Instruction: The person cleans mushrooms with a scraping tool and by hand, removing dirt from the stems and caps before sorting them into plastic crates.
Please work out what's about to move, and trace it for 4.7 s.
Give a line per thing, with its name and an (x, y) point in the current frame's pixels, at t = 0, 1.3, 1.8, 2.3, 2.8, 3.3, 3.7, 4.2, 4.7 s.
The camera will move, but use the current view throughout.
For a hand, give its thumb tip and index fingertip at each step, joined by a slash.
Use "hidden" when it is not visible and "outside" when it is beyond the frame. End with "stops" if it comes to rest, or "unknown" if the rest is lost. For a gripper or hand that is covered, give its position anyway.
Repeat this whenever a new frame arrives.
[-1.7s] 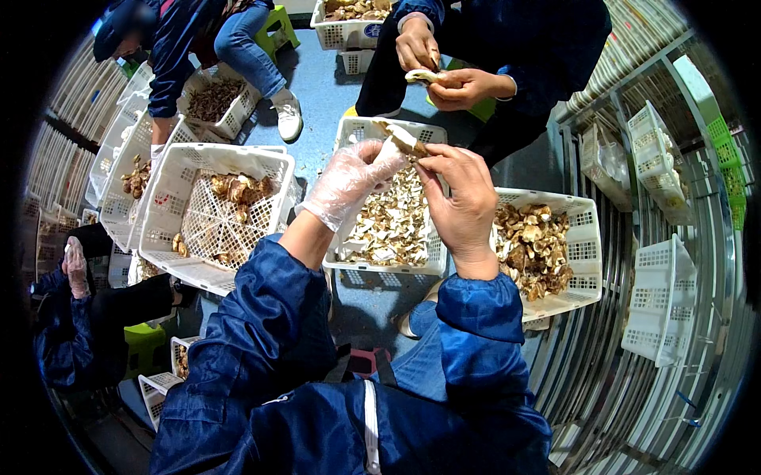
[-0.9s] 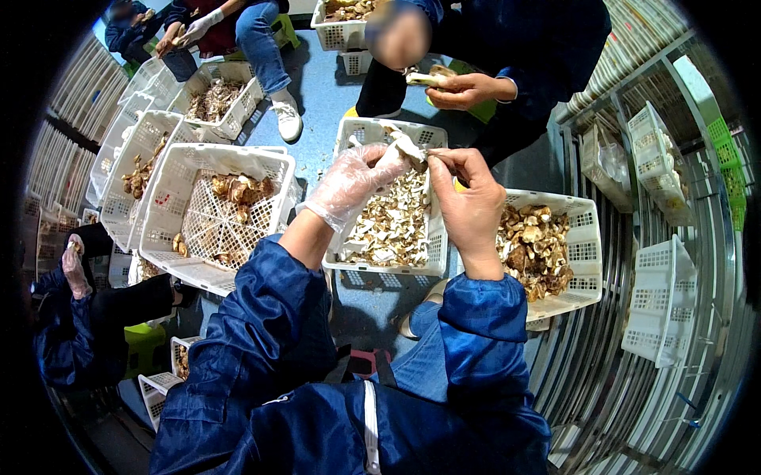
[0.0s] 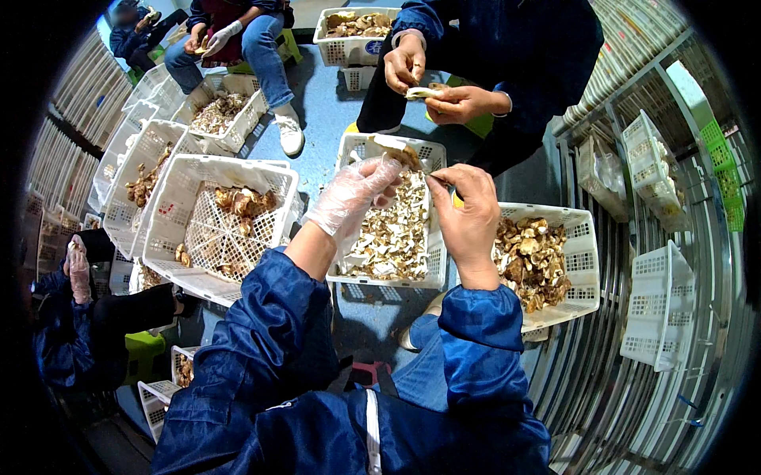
small metal scraping tool: (429, 176) (429, 169) (424, 167) (435, 168) (441, 168) (419, 169) (425, 166) stops
left hand: (395, 163)/(399, 175) (409, 180)/(411, 184) (402, 183)/(405, 187) (407, 177)/(403, 172) (375, 158)/(390, 153) (397, 166)/(398, 160) (405, 167)/(400, 155) (410, 172)/(403, 159) (410, 174)/(404, 162)
right hand: (433, 184)/(439, 175) (433, 178)/(439, 170) (429, 181)/(433, 174) (433, 176)/(434, 175) (450, 174)/(453, 176) (422, 185)/(427, 174) (432, 180)/(436, 171) (425, 178)/(429, 169) (426, 177)/(431, 169)

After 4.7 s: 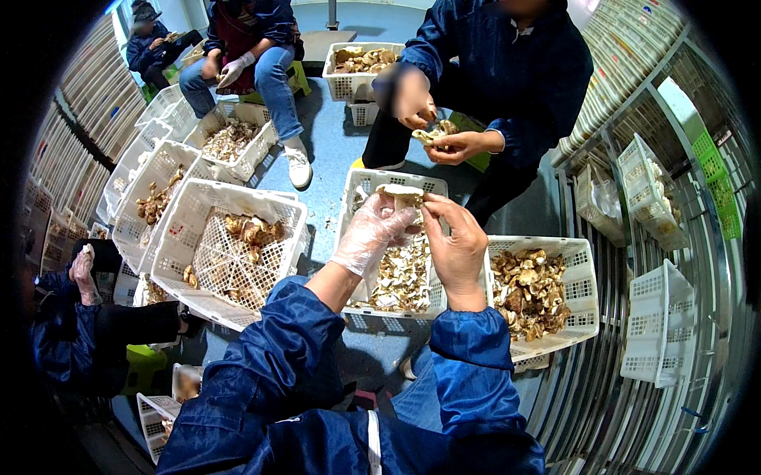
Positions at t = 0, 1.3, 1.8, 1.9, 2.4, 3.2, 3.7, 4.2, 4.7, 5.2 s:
brown and white mushroom: (400, 194) (400, 192) (398, 192) (387, 185) (380, 178) (389, 190) (388, 189) (394, 191) (392, 190) (392, 185)
small metal scraping tool: (422, 199) (427, 201) (447, 199) (434, 206) (406, 190) (407, 197) (407, 196) (414, 196) (415, 195) (438, 194)
left hand: (412, 210)/(406, 198) (403, 211)/(405, 200) (391, 207)/(398, 189) (382, 199)/(387, 182) (380, 188)/(383, 183) (397, 204)/(398, 190) (397, 203)/(397, 190) (402, 205)/(403, 196) (398, 209)/(399, 200) (392, 193)/(397, 184)
right hand: (426, 213)/(431, 206) (427, 209)/(428, 207) (459, 203)/(460, 205) (439, 211)/(442, 211) (415, 207)/(419, 197) (413, 209)/(417, 199) (414, 207)/(419, 198) (418, 205)/(423, 198) (420, 205)/(422, 200) (443, 200)/(444, 202)

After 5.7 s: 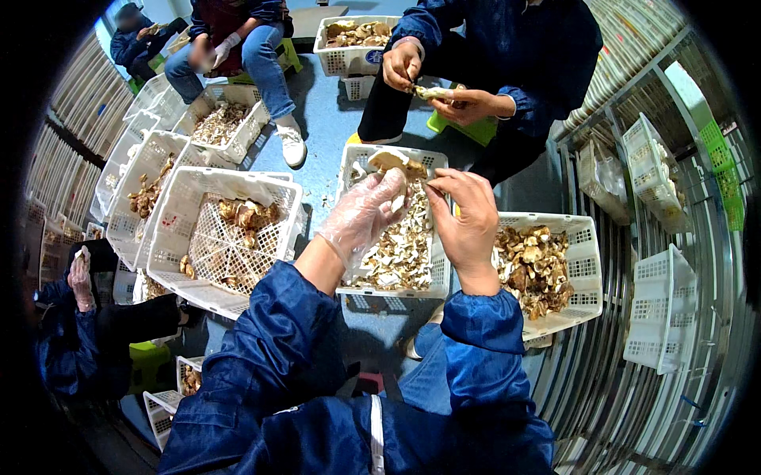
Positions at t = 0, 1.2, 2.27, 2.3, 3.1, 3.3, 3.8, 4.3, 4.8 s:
brown and white mushroom: (395, 164) (400, 169) (406, 178) (406, 178) (393, 165) stops
small metal scraping tool: (429, 180) (426, 177) (447, 182) (448, 182) (417, 189) (416, 185) stops
left hand: (397, 173)/(401, 171) (409, 182)/(410, 177) (406, 194)/(413, 179) (406, 195)/(414, 179) (393, 182)/(395, 169) (399, 186)/(400, 174) stops

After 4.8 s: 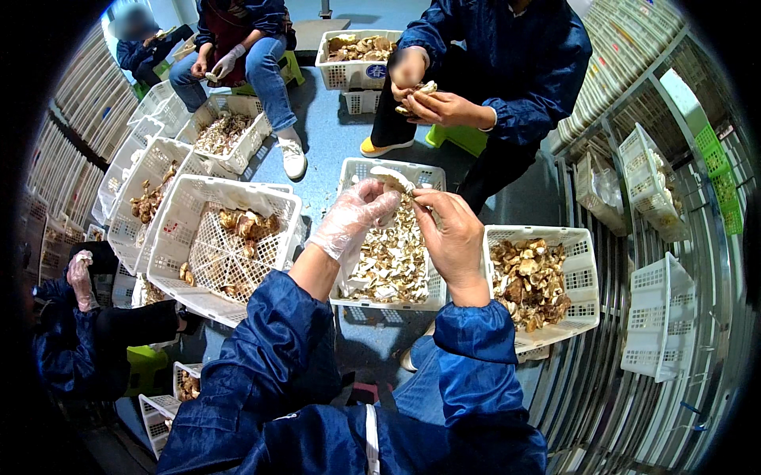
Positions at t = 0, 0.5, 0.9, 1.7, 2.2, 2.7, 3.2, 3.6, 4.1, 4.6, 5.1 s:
brown and white mushroom: (394, 180) (395, 181) (395, 186) (389, 182) (397, 191) (379, 175) (389, 179) (391, 181) stops
small metal scraping tool: (413, 196) (417, 195) (425, 189) (409, 202) (424, 195) (422, 201) (406, 201) (408, 197) (411, 196) (425, 195) (437, 201)
left hand: (396, 197)/(396, 196) (398, 199)/(396, 196) (397, 205)/(402, 193) (389, 198)/(394, 190) (392, 212)/(403, 199) (379, 187)/(387, 179) (390, 189)/(399, 190) (399, 194)/(406, 198) (399, 195)/(403, 200) (395, 208)/(401, 196) (384, 206)/(395, 183)
right hand: (416, 211)/(420, 203) (421, 206)/(424, 197) (433, 196)/(437, 191) (413, 210)/(418, 202) (427, 200)/(430, 198) (430, 209)/(436, 205) (413, 212)/(414, 200) (415, 207)/(418, 198) (416, 207)/(419, 196) (425, 204)/(428, 202) (443, 204)/(448, 206)

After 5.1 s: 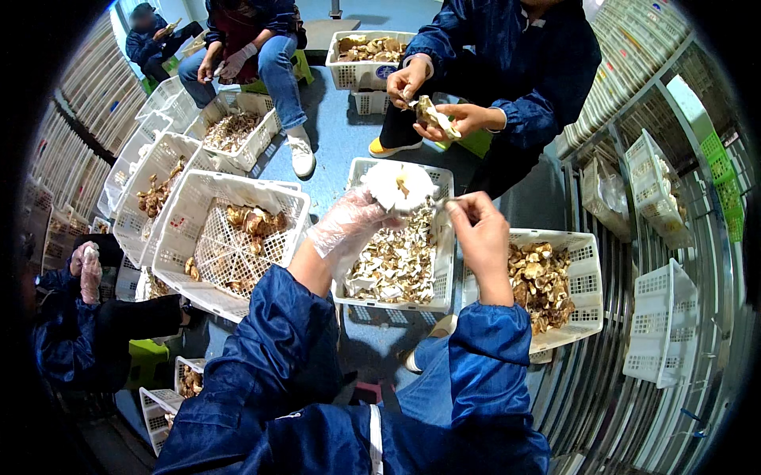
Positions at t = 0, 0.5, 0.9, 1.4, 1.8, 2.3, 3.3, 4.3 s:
brown and white mushroom: (398, 185) (395, 183) (405, 194) (407, 197) (407, 198) (409, 197) (412, 201) (405, 186)
small metal scraping tool: (445, 201) (430, 206) (420, 206) stops
left hand: (392, 204)/(403, 182) (395, 198)/(399, 182) (404, 208)/(410, 195) (403, 212)/(412, 198) (405, 215)/(413, 203) (406, 217)/(415, 202) (406, 220)/(417, 202) (408, 201)/(407, 190)
right hand: (451, 205)/(455, 206) (429, 215)/(434, 210) (424, 216)/(429, 209) (429, 218)/(434, 208) (426, 223)/(429, 214) stops

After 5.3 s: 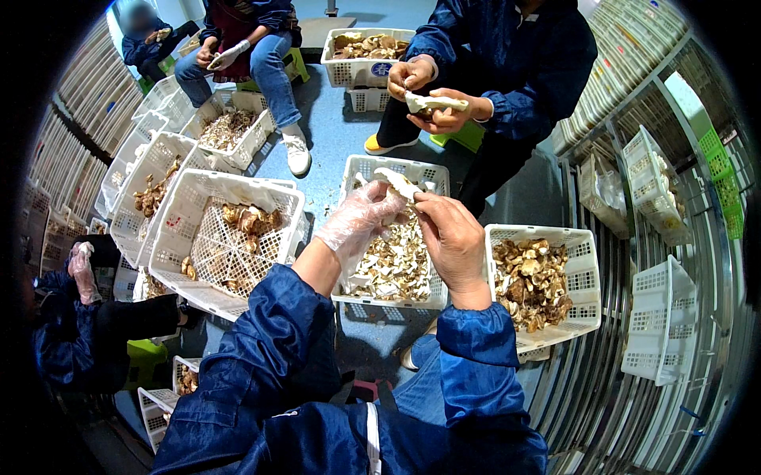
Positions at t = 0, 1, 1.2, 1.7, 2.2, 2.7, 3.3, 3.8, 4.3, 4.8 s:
brown and white mushroom: (398, 184) (394, 183) (393, 182) (398, 193) (406, 200) (405, 198) (408, 202) (411, 203) (399, 189) (394, 179)
small metal scraping tool: (413, 204) (440, 200) (439, 200) (426, 203) (417, 205) (416, 203) (418, 212) (419, 207) (440, 193) hidden
left hand: (402, 202)/(401, 196) (394, 200)/(394, 176) (386, 197)/(388, 175) (380, 202)/(393, 181) (384, 210)/(399, 188) (383, 210)/(397, 186) (386, 210)/(401, 190) (391, 212)/(404, 191) (406, 210)/(404, 174) (390, 199)/(396, 187)
right hand: (421, 218)/(422, 207) (445, 205)/(450, 205) (443, 203)/(450, 200) (428, 213)/(434, 206) (421, 211)/(426, 203) (418, 212)/(425, 205) (421, 222)/(424, 211) (422, 213)/(428, 207) (447, 198)/(453, 195) (418, 248)/(416, 241)

